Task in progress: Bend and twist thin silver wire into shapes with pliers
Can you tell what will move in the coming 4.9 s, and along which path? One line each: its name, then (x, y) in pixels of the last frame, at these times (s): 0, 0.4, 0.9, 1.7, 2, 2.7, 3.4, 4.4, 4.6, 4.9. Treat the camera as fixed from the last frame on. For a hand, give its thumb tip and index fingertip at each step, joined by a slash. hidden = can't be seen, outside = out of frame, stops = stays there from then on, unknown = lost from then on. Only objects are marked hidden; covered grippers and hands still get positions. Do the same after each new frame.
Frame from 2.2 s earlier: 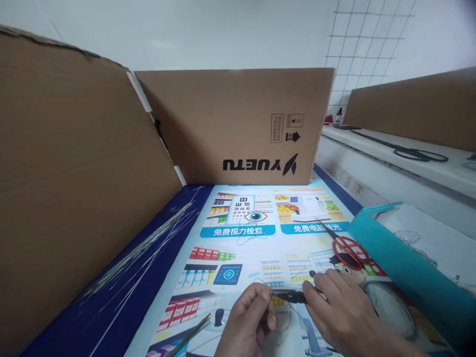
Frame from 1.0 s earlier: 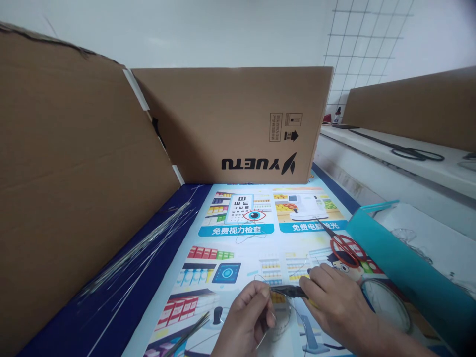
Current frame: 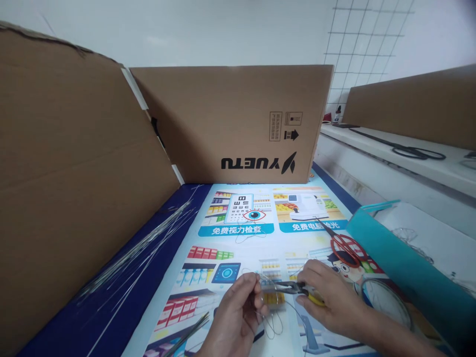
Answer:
bent thin silver wire shape: (268, 300) (268, 301) (268, 302) (269, 302) (268, 303) (270, 305) (275, 311) (275, 308) stops
left hand: (261, 274)/(257, 282) (261, 275)/(258, 283) (260, 276)/(259, 283) (261, 276)/(261, 283) (260, 276)/(260, 284) (261, 277)/(261, 283) (269, 283)/(268, 291) (266, 282)/(266, 290) (265, 280)/(265, 290) (265, 278)/(265, 280)
right hand: (304, 298)/(299, 288) (304, 299)/(299, 289) (304, 298)/(299, 287) (304, 298)/(299, 288) (304, 298)/(299, 288) (304, 298)/(299, 288) (304, 296)/(301, 290) (305, 293)/(304, 289) (304, 297)/(305, 293) (305, 296)/(307, 293)

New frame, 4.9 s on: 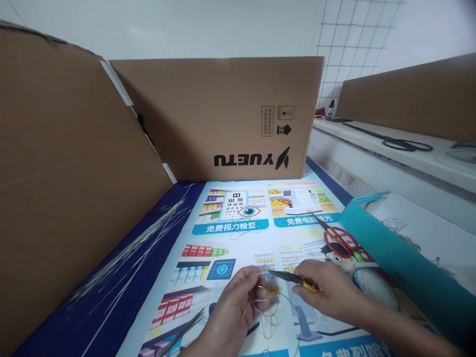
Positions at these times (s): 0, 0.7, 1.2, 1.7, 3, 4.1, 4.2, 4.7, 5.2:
yellow-handled needle-nose pliers: (297, 279) (297, 280) (296, 281) (293, 283) (293, 287) (292, 287) (292, 287) (291, 285) (287, 282)
bent thin silver wire shape: (267, 297) (268, 297) (267, 301) (263, 300) (264, 297) (263, 296) (263, 296) (262, 293) (259, 291)
left hand: (258, 271)/(259, 273) (259, 269)/(259, 259) (270, 286)/(260, 285) (268, 281)/(253, 285) (270, 279)/(252, 283) (267, 278)/(251, 284) (268, 278)/(251, 284) (267, 277)/(248, 283) (263, 271)/(248, 279)
right hand: (298, 287)/(300, 284) (298, 289)/(300, 286) (297, 292)/(299, 287) (295, 293)/(297, 291) (295, 300)/(297, 299) (293, 296)/(294, 292) (293, 296)/(294, 292) (292, 296)/(292, 289) (289, 294)/(286, 282)

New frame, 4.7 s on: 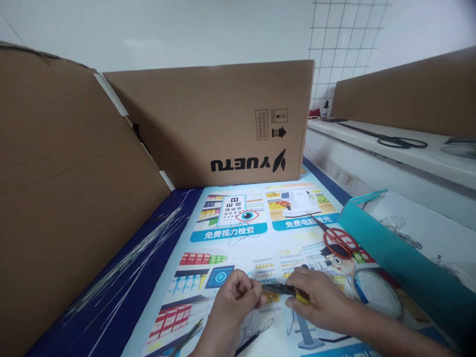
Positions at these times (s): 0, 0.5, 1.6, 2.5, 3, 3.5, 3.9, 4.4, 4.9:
yellow-handled needle-nose pliers: (291, 291) (286, 288) (287, 286) (293, 276) (297, 267) (299, 259) (301, 258) (298, 258) (308, 256)
bent thin silver wire shape: (260, 300) (258, 298) (260, 297) (264, 285) (264, 300) (261, 287) (260, 276) (259, 266) (257, 263)
left hand: (264, 284)/(246, 290) (260, 277)/(246, 286) (263, 281)/(251, 286) (250, 270)/(248, 267) (256, 279)/(252, 272) (249, 270)/(248, 267) (253, 254)/(254, 253) (247, 258)/(252, 252) (247, 254)/(261, 251)
right hand: (292, 302)/(292, 294) (289, 300)/(285, 288) (289, 294)/(290, 293) (291, 284)/(300, 290) (296, 278)/(299, 268) (298, 268)/(302, 259) (301, 266)/(303, 260) (302, 272)/(296, 262) (278, 254)/(259, 249)

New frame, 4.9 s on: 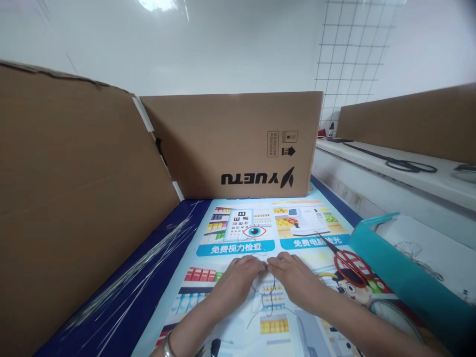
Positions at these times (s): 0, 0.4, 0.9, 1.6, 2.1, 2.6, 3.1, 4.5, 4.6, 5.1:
left hand: (255, 274)/(269, 271) (255, 275)/(268, 271) (256, 277)/(267, 269) (251, 301)/(262, 288) (248, 292)/(256, 276) (245, 285)/(251, 279) (253, 301)/(263, 293) (256, 299)/(267, 295) (254, 297)/(264, 291) (250, 296)/(261, 293)
right hand: (287, 276)/(267, 269) (287, 275)/(271, 275) (290, 280)/(274, 279) (274, 301)/(270, 272) (278, 291)/(274, 270) (280, 327)/(282, 330) (284, 278)/(269, 268) (281, 300)/(273, 291) (282, 298)/(274, 291) (287, 290)/(279, 284)

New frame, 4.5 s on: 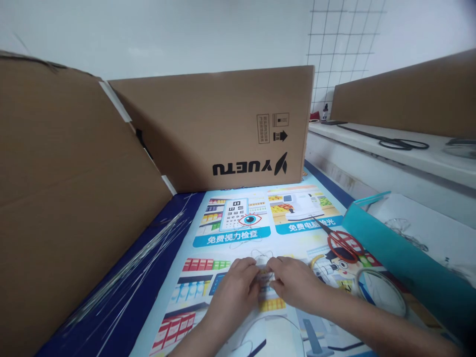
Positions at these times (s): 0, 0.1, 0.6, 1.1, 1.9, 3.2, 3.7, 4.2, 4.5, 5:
bent thin silver wire shape: (263, 269) (262, 269) (261, 272) (261, 273) (262, 273) (257, 276) (257, 279) (259, 278) (263, 278) (265, 275)
left hand: (253, 281)/(264, 277) (252, 280)/(261, 274) (248, 279)/(258, 276) (247, 295)/(247, 295) (251, 286)/(250, 300) (235, 310)/(242, 312) (243, 316)/(251, 314) (244, 305)/(250, 317) (252, 295)/(253, 300) (256, 288)/(255, 291)
right hand: (277, 280)/(270, 273) (279, 278)/(271, 273) (283, 271)/(276, 266) (280, 282)/(283, 274) (273, 283)/(279, 287) (286, 288)/(284, 290) (280, 297)/(281, 298) (276, 291)/(279, 297) (277, 299)/(277, 304) (277, 301)/(271, 310)

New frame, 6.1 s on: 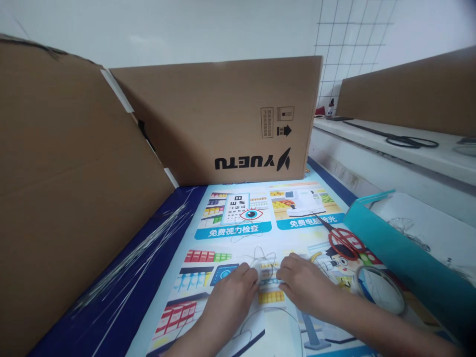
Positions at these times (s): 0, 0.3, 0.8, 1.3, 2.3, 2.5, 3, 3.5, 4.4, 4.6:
left hand: (254, 280)/(256, 287) (256, 278)/(258, 286) (256, 279)/(270, 271) (259, 283)/(274, 274) (265, 287)/(273, 275) (265, 287)/(272, 273) (257, 286)/(268, 264) (252, 282)/(267, 262) (251, 274)/(264, 269) (261, 272)/(264, 273)
right hand: (283, 283)/(283, 287) (279, 286)/(281, 294) (276, 290)/(277, 296) (279, 293)/(280, 299) (280, 279)/(281, 278) (280, 279)/(280, 278) (284, 274)/(273, 272) (282, 273)/(274, 276) (285, 268)/(281, 267) (285, 268)/(280, 268)

